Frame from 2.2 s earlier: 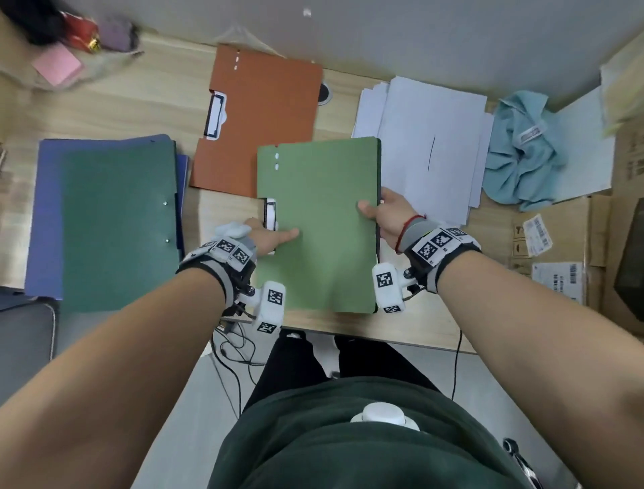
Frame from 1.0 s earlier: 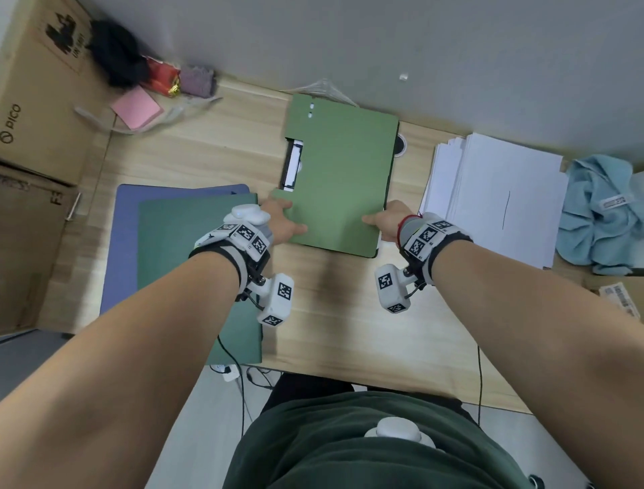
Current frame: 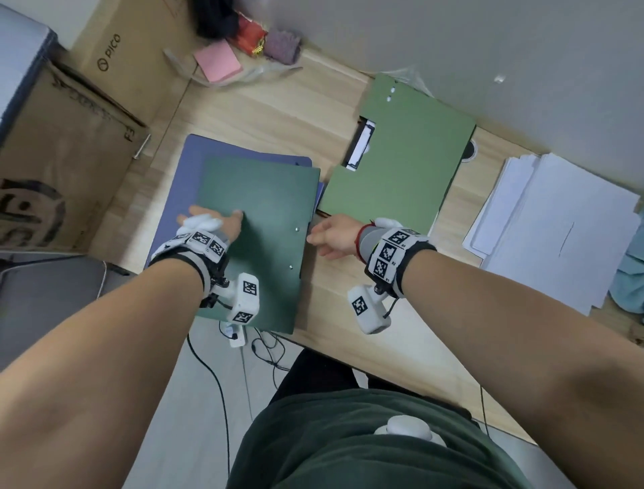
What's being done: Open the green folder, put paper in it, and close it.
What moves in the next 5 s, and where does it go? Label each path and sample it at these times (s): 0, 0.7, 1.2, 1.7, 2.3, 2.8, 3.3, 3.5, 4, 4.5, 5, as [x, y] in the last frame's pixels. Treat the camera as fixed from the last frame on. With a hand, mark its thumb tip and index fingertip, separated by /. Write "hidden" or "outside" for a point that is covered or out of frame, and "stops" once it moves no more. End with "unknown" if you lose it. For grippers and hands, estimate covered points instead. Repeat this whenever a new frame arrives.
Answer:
dark green folder: [257, 240] [367, 184] [477, 237] [445, 290] [464, 312] [419, 315] [403, 295] [410, 299] [404, 303] stops
paper stack marked with a line: [567, 237] [567, 237] [567, 237] [567, 237] [567, 237] [567, 237] [567, 237] [567, 237] [567, 237] [565, 236] [595, 242]
left hand: [238, 210]/[193, 215] [461, 137]/[375, 149] [527, 196]/[504, 195] [446, 258]/[434, 256] [497, 300]/[457, 266] [419, 253]/[429, 243] [347, 247]/[335, 227] [400, 244]/[401, 234] [519, 254]/[493, 224] [558, 240]/[515, 211] [585, 226]/[583, 226]
right hand: [307, 238]/[311, 234] [387, 210]/[402, 194] [519, 256]/[539, 255] [513, 314]/[512, 309] [563, 305]/[553, 318] [477, 270]/[457, 285] [460, 311]/[461, 309] [490, 310]/[488, 306] [589, 278]/[582, 271] [594, 265]/[585, 260] [598, 264]/[599, 261]

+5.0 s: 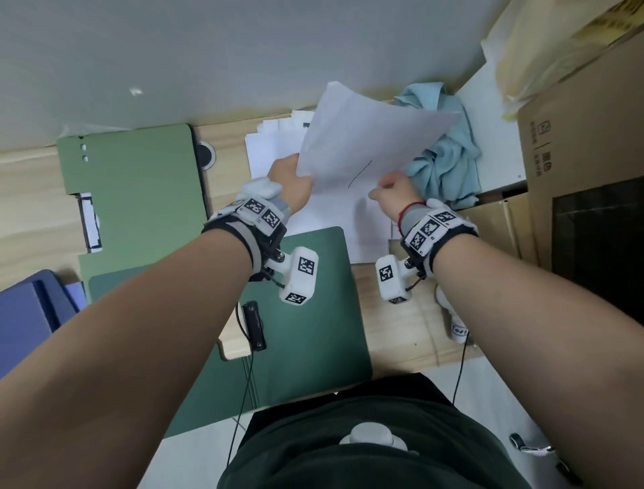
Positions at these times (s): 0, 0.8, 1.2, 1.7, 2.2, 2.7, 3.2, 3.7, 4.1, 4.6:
paper stack marked with a line: [359, 171] [320, 189] [292, 213] [277, 255] [284, 262] [274, 246] [290, 288] [317, 302] [312, 300] [305, 308]
left hand: [311, 181]/[316, 179] [263, 189]/[262, 176] [216, 210]/[215, 198] [218, 276]/[214, 260] [227, 286]/[219, 265] [218, 261]/[211, 255] [235, 295]/[230, 307] [258, 325]/[241, 334] [258, 323]/[244, 324] [255, 329]/[249, 327]
right hand: [369, 193]/[377, 184] [356, 188]/[363, 174] [330, 215]/[333, 197] [316, 257]/[315, 239] [322, 272]/[319, 255] [311, 260]/[327, 259] [311, 291]/[342, 276] [343, 305]/[369, 293] [338, 303]/[363, 294] [327, 311]/[357, 299]

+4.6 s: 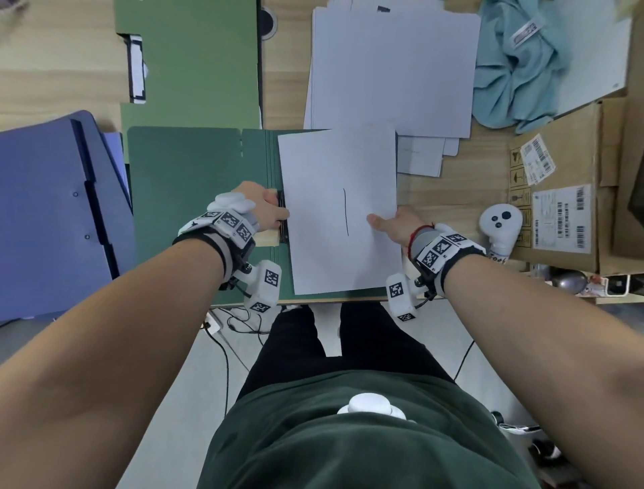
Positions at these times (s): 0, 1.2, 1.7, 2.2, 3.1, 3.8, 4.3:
dark green folder: [267, 214] [267, 214] [267, 214] [267, 214] [237, 226] [329, 231] [336, 219]
paper stack marked with a line: [342, 210] [337, 212] [338, 211] [337, 211] [337, 211] [289, 217] [289, 216]
left hand: [290, 216]/[282, 216] [294, 213]/[282, 211] [293, 214]/[276, 212] [291, 210]/[269, 213] [168, 205]/[118, 213] [295, 151]/[288, 173] [308, 221]/[278, 220]
right hand: [366, 214]/[394, 215] [360, 215]/[386, 216] [362, 216]/[389, 214] [381, 207]/[398, 208] [290, 219]/[298, 192] [395, 102]/[363, 156] [377, 191]/[386, 196]

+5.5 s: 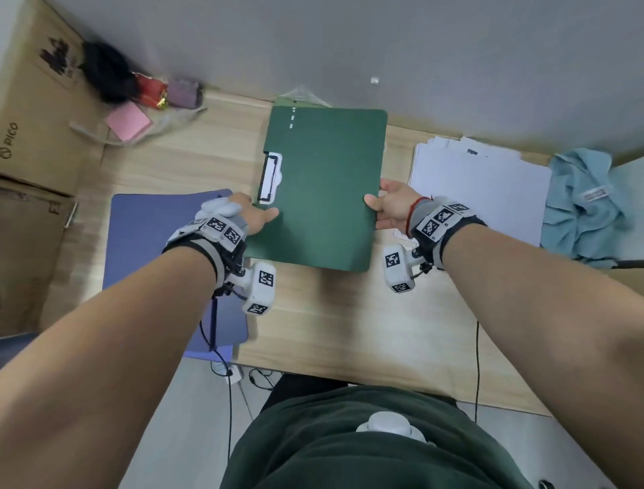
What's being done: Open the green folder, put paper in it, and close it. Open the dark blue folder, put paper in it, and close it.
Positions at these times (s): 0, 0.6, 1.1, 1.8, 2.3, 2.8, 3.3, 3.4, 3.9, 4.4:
dark green folder: [320, 188] [321, 173] [316, 174] [312, 160] stops
dark blue folder: [156, 242] [156, 242] [156, 242] [184, 259] [195, 235] [286, 174] [400, 247] [401, 260] [405, 283] [397, 306]
paper stack marked with a line: [271, 178] [276, 166] stops
left hand: [284, 206]/[251, 208] [270, 210]/[261, 207] [269, 193]/[243, 183] [176, 280]/[128, 282] [210, 279]/[164, 256] [243, 196]/[242, 180] [361, 254]/[362, 259] [361, 275]/[359, 279] [373, 296]/[357, 293] [426, 260]/[396, 243]
right hand: [366, 199]/[360, 188] [345, 193]/[359, 196] [345, 182]/[363, 172] [212, 275]/[216, 273] [186, 258]/[182, 252] [295, 161]/[292, 184] [447, 265]/[450, 261] [450, 276]/[453, 272] [468, 291]/[466, 289] [450, 214]/[403, 256]

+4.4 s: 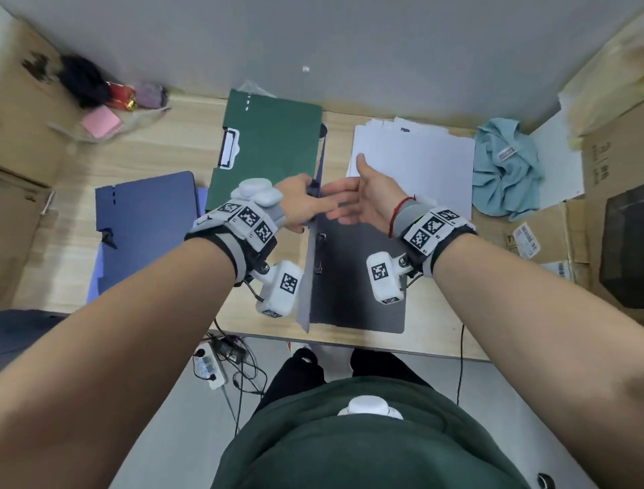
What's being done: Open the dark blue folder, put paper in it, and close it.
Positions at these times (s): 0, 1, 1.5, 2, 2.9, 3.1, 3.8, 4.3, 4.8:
dark blue folder: [342, 262] [320, 256] stops
blank white paper stack: [418, 169] [418, 169] [418, 169] [408, 162] [414, 158] [422, 143] [372, 146] [385, 177] [390, 180]
left hand: [341, 197]/[321, 190] [280, 218]/[286, 196] [359, 221]/[364, 194] [363, 213]/[373, 192] [364, 209]/[371, 186] [372, 193]/[367, 174] [338, 155]/[326, 136] [350, 173]/[341, 158] [343, 175]/[333, 181]
right hand: [360, 158]/[326, 199] [382, 224]/[386, 230] [440, 205]/[446, 209] [433, 180]/[437, 190] [417, 168]/[417, 171] [423, 150]/[427, 153] [408, 161]/[410, 142] [413, 182]/[424, 166] [421, 190]/[430, 177]

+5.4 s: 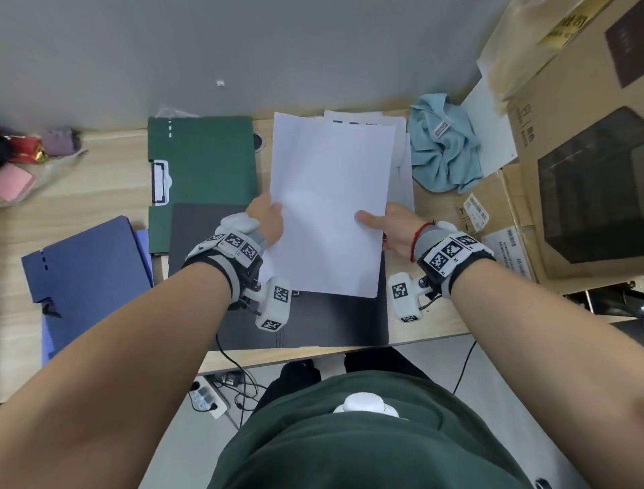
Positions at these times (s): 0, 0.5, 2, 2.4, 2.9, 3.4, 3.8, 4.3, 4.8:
dark blue folder: [282, 302] [282, 302] [282, 302] [282, 302] [282, 302] [282, 302] [282, 302] [282, 302] [271, 274]
blank white paper stack: [328, 205] [349, 265] [339, 265] stops
left hand: [271, 201]/[267, 205] [287, 272]/[291, 274] [293, 274]/[289, 275] [293, 270]/[290, 272] [298, 267]/[284, 273] [298, 269]/[285, 270] [301, 269]/[285, 268] [258, 264]/[219, 251] [200, 257]/[163, 263]
right hand: [356, 215]/[356, 216] [372, 267]/[379, 269] [362, 265]/[376, 267] [358, 266]/[375, 266] [362, 262]/[383, 258] [363, 265]/[382, 264] [359, 272]/[384, 273] [334, 253]/[339, 242] [304, 265]/[314, 246]

